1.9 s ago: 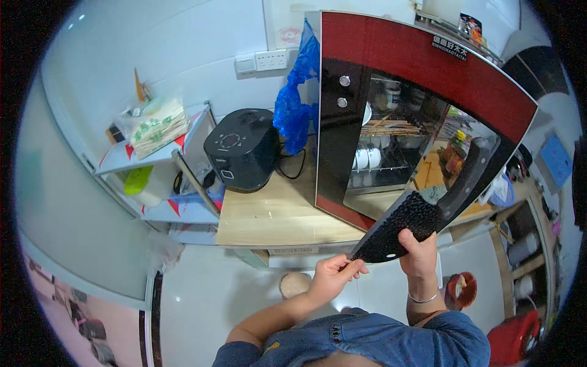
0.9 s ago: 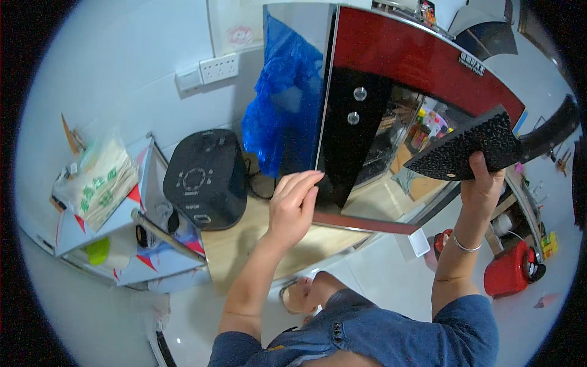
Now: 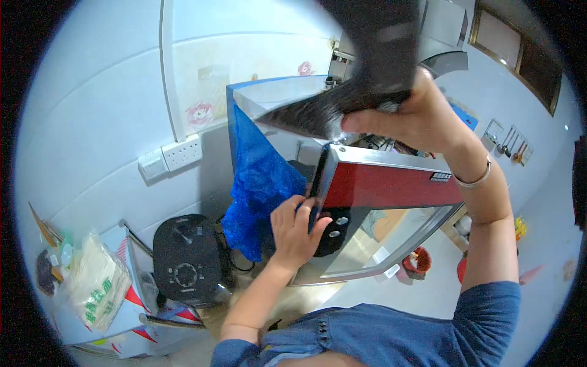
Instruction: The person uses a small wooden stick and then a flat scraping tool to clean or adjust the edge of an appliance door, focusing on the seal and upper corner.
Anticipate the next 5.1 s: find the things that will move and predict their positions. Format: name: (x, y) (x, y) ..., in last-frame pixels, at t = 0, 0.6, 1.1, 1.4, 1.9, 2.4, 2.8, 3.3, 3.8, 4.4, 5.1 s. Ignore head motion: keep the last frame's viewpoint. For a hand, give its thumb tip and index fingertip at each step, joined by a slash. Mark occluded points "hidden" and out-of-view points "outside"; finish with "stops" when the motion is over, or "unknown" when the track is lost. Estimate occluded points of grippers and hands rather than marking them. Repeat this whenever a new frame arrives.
black hammered-blade cleaver: (353, 92) (240, 177) (240, 193) (239, 173) (235, 196) (269, 212) (261, 227) (267, 229) (297, 216) (306, 210) (313, 198)
left hand: (329, 221)/(311, 202) (248, 234)/(221, 221) (201, 230)/(177, 199) (188, 213)/(176, 177) (201, 233)/(179, 208) (237, 276)/(214, 263) (255, 288)/(235, 281) (285, 289)/(273, 275) (300, 217)/(285, 184) (306, 205)/(303, 180) (314, 202)/(311, 176)
right hand: (345, 129)/(342, 110) (277, 176)/(271, 159) (277, 184)/(270, 169) (273, 173)/(272, 154) (271, 186)/(269, 168) (309, 264)/(315, 248) (255, 282)/(266, 281) (271, 280)/(262, 269) (276, 276)/(285, 272) (287, 280)/(290, 275) (298, 283)/(288, 280)

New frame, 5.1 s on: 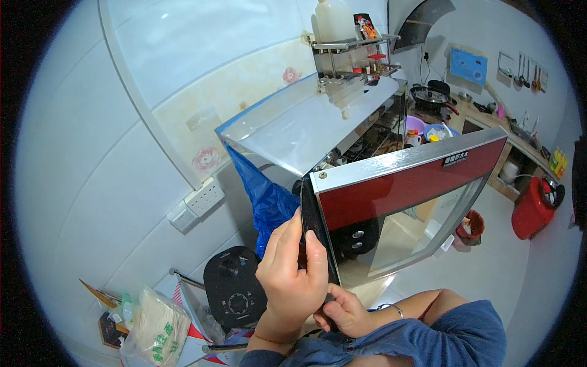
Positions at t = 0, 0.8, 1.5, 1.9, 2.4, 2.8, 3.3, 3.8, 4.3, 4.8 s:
black hammered-blade cleaver: (315, 225) (309, 221) (309, 223) (310, 229) (311, 226) (310, 225) (313, 224) (337, 263) (363, 254) (369, 246)
left hand: (308, 236)/(299, 211) (299, 229)/(293, 209) (300, 234)/(294, 214) (299, 240)/(291, 219) (301, 237)/(294, 217) (299, 233)/(292, 214) (306, 231)/(300, 210) (303, 186)/(302, 179) (302, 186)/(304, 171) (300, 190)/(300, 185)
right hand: (321, 305)/(313, 302) (309, 307)/(308, 306) (309, 306)/(311, 302) (309, 308)/(312, 300) (313, 306)/(314, 296) (307, 309)/(307, 298) (307, 302)/(306, 295) (343, 327)/(325, 307) (371, 318)/(346, 301) (378, 311)/(352, 294)

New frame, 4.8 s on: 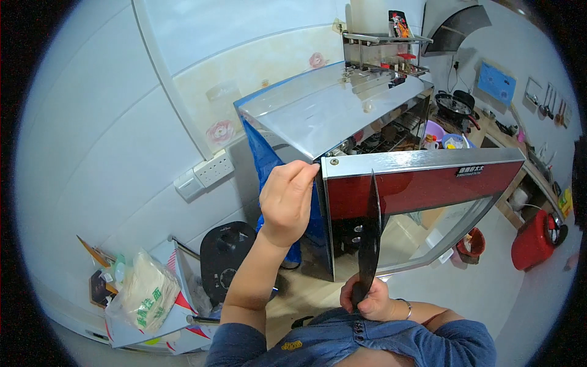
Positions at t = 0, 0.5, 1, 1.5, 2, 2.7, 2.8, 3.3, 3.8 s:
black hammered-blade cleaver: (370, 242) (369, 241) (375, 244) (376, 239) (377, 244) (435, 280) (459, 286) (482, 261) (421, 210)
red cabinet door with glass window: (417, 211) (417, 211) (420, 212) (423, 209) (417, 213) (408, 199) (413, 194) stops
left hand: (310, 174)/(310, 169) (308, 175)/(316, 159) (310, 187)/(316, 167) (310, 185)/(317, 166) (314, 212)/(317, 204) (376, 293)/(379, 287) (397, 298)/(401, 292) (448, 296)/(454, 290) (434, 287)/(428, 289)
right hand: (366, 310)/(344, 288) (365, 307)/(345, 287) (370, 308)/(353, 288) (373, 302)/(356, 283) (367, 306)/(351, 283) (422, 325)/(413, 305) (438, 326)/(430, 310) (471, 280)/(472, 281) (423, 230)/(424, 225)

